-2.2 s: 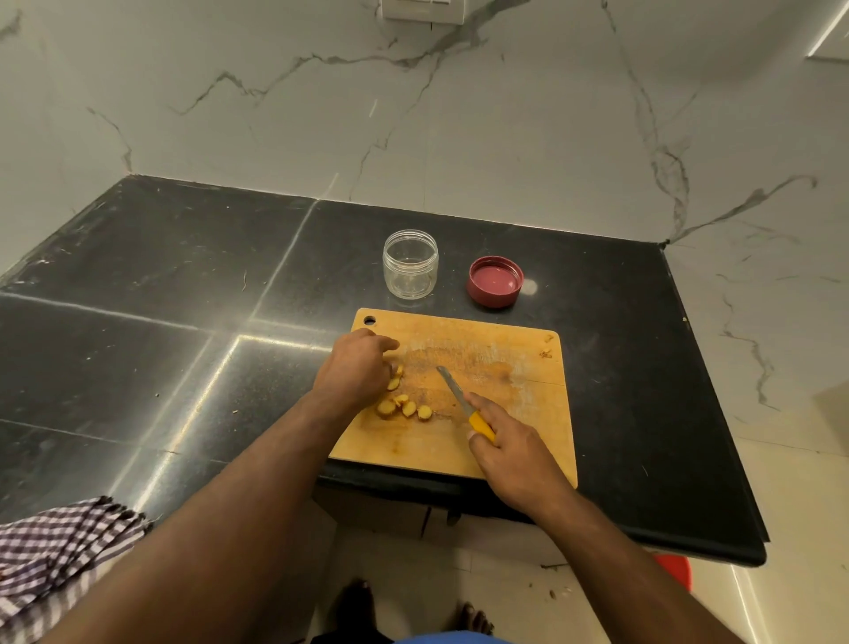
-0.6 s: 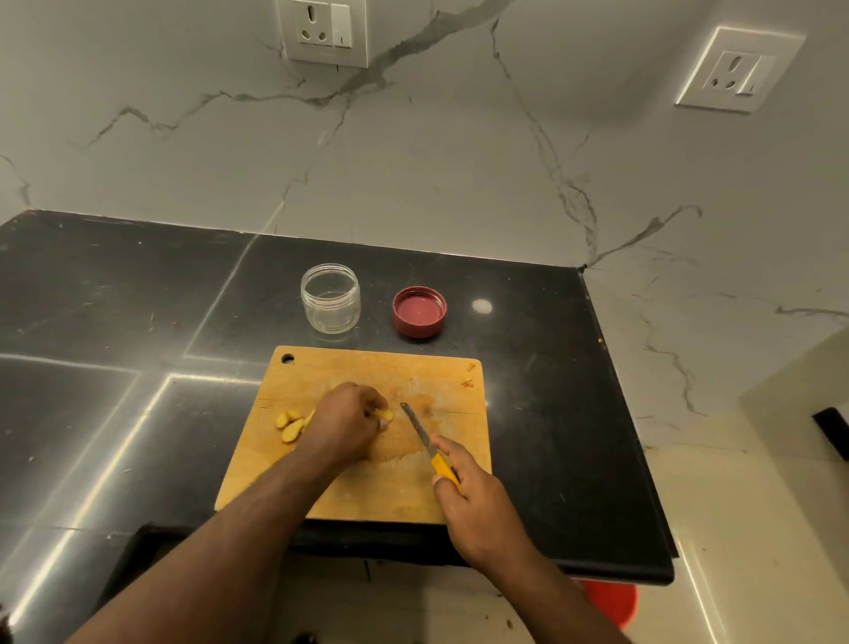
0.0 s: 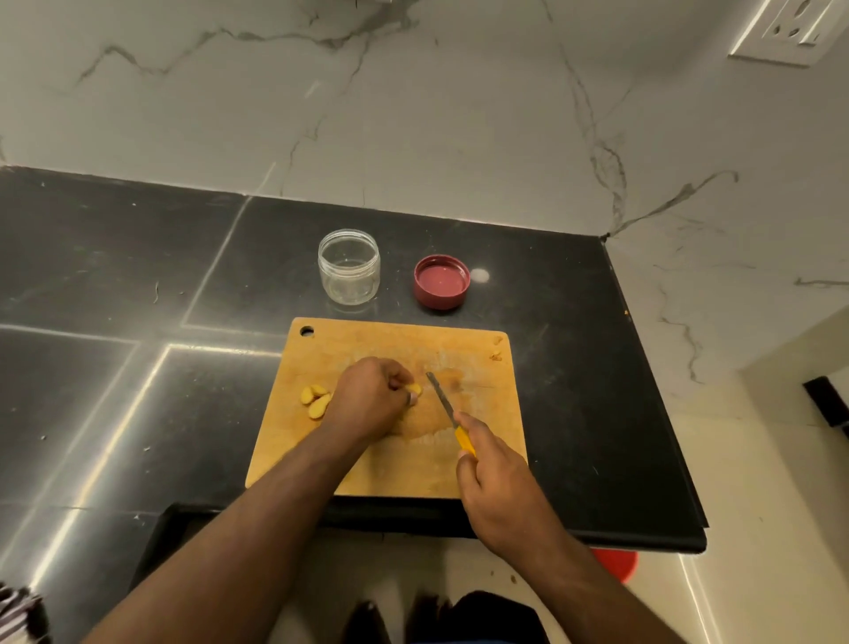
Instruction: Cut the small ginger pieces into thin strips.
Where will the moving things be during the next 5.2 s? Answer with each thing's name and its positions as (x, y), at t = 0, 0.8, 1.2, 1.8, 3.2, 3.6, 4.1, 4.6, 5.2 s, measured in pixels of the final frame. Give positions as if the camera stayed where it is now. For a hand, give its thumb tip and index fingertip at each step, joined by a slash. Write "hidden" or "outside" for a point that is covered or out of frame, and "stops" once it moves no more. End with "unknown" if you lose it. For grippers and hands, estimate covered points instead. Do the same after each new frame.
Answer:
yellow-handled knife: (454, 421) (431, 412) (454, 433) (440, 417) (454, 421) (446, 423) (426, 410) (444, 430) (430, 414)
right hand: (460, 447)/(452, 404) (443, 450)/(432, 407) (462, 470)/(453, 422) (447, 446)/(440, 402) (457, 452)/(450, 405) (452, 449)/(446, 404) (438, 442)/(427, 399) (453, 462)/(444, 414) (437, 444)/(430, 399)

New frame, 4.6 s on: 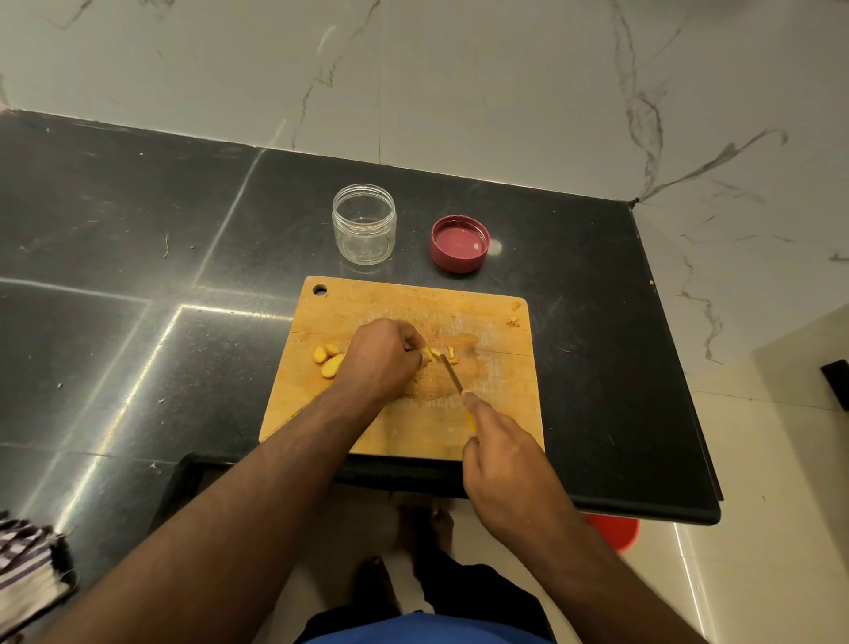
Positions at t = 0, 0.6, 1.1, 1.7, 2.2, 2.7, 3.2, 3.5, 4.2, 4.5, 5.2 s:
yellow-handled knife: (462, 392) (447, 376) (446, 388) (451, 380) (437, 373) (458, 387) (440, 377) (438, 381) (447, 382) (437, 377) (449, 381)
right hand: (470, 424)/(462, 375) (454, 406)/(448, 361) (454, 420)/(445, 374) (456, 411)/(451, 363) (446, 407)/(438, 363) (465, 421)/(458, 371) (446, 406)/(440, 361) (444, 413)/(438, 367) (452, 413)/(448, 365) (442, 409)/(438, 361) (455, 415)/(449, 365)

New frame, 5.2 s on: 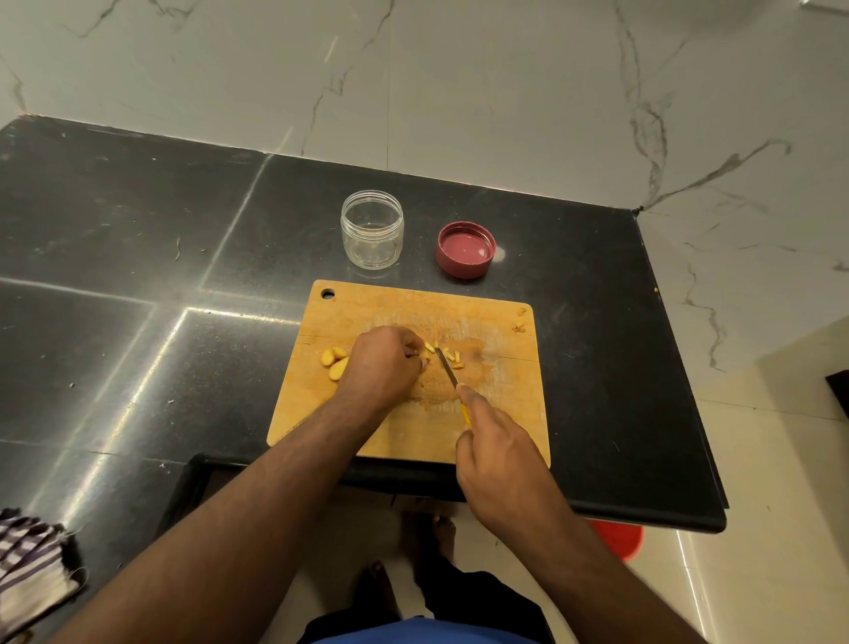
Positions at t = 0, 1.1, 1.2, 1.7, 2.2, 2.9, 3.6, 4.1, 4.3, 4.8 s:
yellow-handled knife: (456, 385) (453, 387) (450, 386) (438, 375) (457, 399) (445, 378) (481, 403) (487, 398) (502, 390) (480, 398)
ginger slice: (426, 353) (426, 352) (426, 352) (425, 353) (427, 354) (429, 352) (434, 354) (443, 361) (443, 361) (453, 355)
left hand: (420, 355)/(419, 341) (417, 352)/(421, 344) (415, 352)/(420, 346) (416, 349)/(420, 347) (414, 350)/(420, 348) (415, 349)/(421, 350) (417, 348)/(438, 333) (430, 364)/(451, 334) (402, 350)/(415, 327) (399, 348)/(418, 327)
right hand: (462, 419)/(456, 369) (460, 423)/(454, 372) (453, 418)/(450, 369) (450, 408)/(439, 365) (465, 430)/(456, 382) (455, 409)/(444, 366) (496, 432)/(482, 389) (498, 430)/(490, 383) (513, 413)/(501, 377) (506, 440)/(485, 400)

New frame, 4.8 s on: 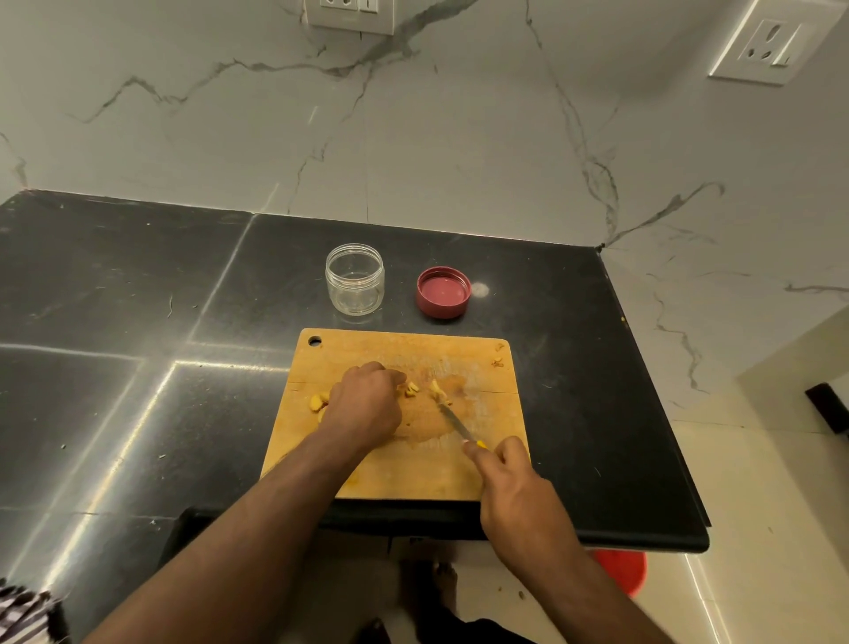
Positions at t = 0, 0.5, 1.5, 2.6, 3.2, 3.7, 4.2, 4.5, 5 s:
yellow-handled knife: (463, 433) (437, 428) (456, 438) (461, 432) (453, 430) (464, 431) (460, 426) (467, 420) (464, 433)
ginger slice: (435, 393) (443, 393) (450, 391) stops
ginger slice: (326, 414) (326, 414) (326, 414) (326, 414) (330, 413) (343, 404) (349, 391) (407, 397) (409, 395)
left hand: (384, 389)/(402, 367) (368, 382)/(397, 362) (342, 385)/(356, 370) (319, 397)/(319, 391) (331, 412)/(320, 409) (330, 389)/(332, 390) (356, 383)/(358, 375) (403, 386)/(409, 375) (409, 394)/(408, 377)
right hand: (489, 473)/(467, 434) (455, 465)/(436, 427) (476, 481)/(459, 445) (468, 453)/(462, 415) (465, 448)/(453, 412) (474, 446)/(462, 412) (471, 441)/(457, 407) (476, 437)/(461, 406) (472, 452)/(463, 414)

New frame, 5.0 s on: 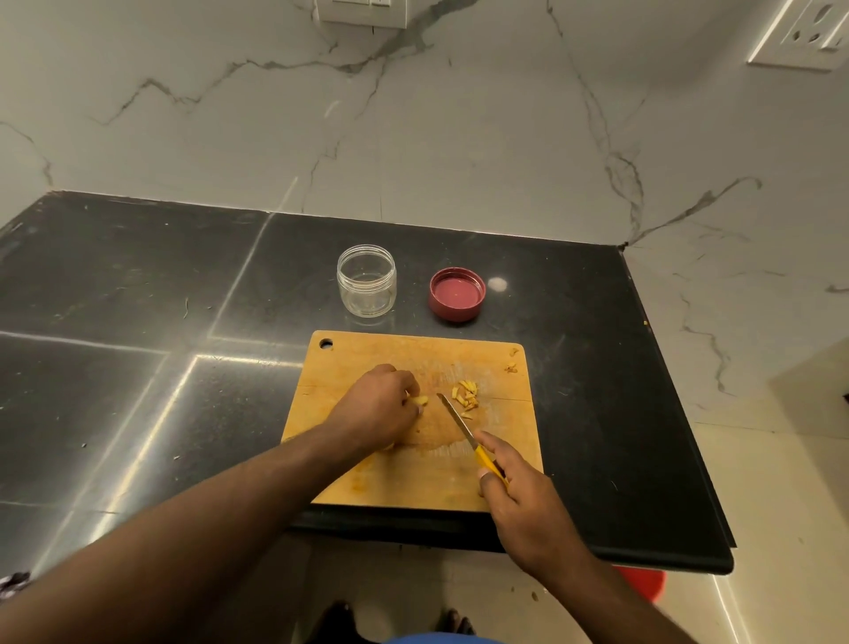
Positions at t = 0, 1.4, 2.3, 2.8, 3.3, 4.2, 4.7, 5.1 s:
yellow-handled knife: (474, 444) (461, 440) (447, 427) (467, 440) (448, 427) (452, 432) (442, 429) (459, 436)
right hand: (481, 464)/(474, 423) (473, 471)/(466, 422) (457, 460)/(447, 417) (474, 472)/(464, 424) (458, 457)/(449, 413) (459, 464)/(450, 417) (457, 464)/(439, 417) (470, 468)/(460, 420)

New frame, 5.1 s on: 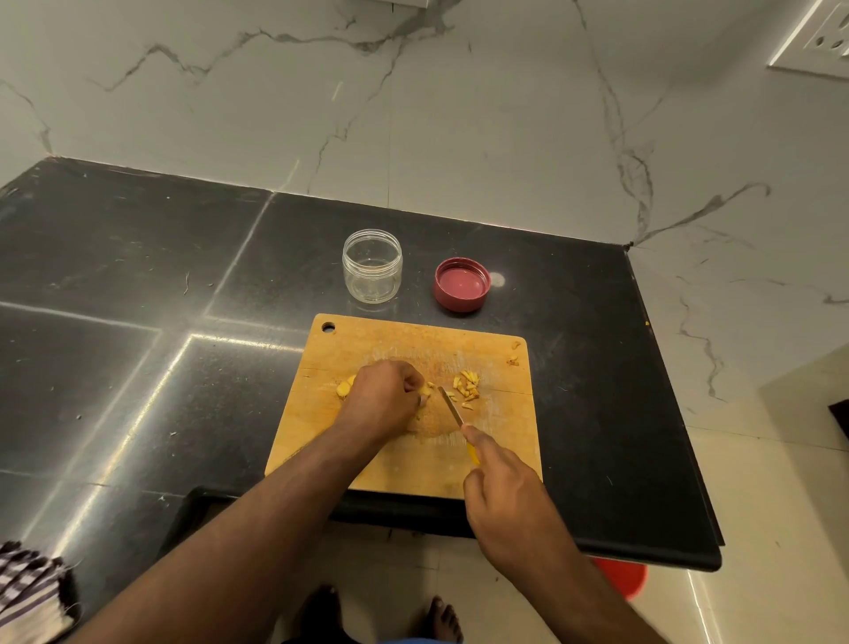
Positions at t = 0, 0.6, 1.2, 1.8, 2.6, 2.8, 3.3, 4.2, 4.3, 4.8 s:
yellow-handled knife: (462, 425) (442, 410) (465, 424) (441, 414) (445, 417) (438, 412) (457, 422) (457, 429) (457, 427) (434, 413)
right hand: (471, 456)/(463, 409) (451, 439)/(441, 397) (474, 457)/(467, 409) (449, 446)/(440, 400) (451, 448)/(444, 400) (446, 443)/(438, 397) (463, 455)/(457, 407) (464, 467)/(455, 416) (462, 462)/(455, 411) (443, 445)/(433, 400)

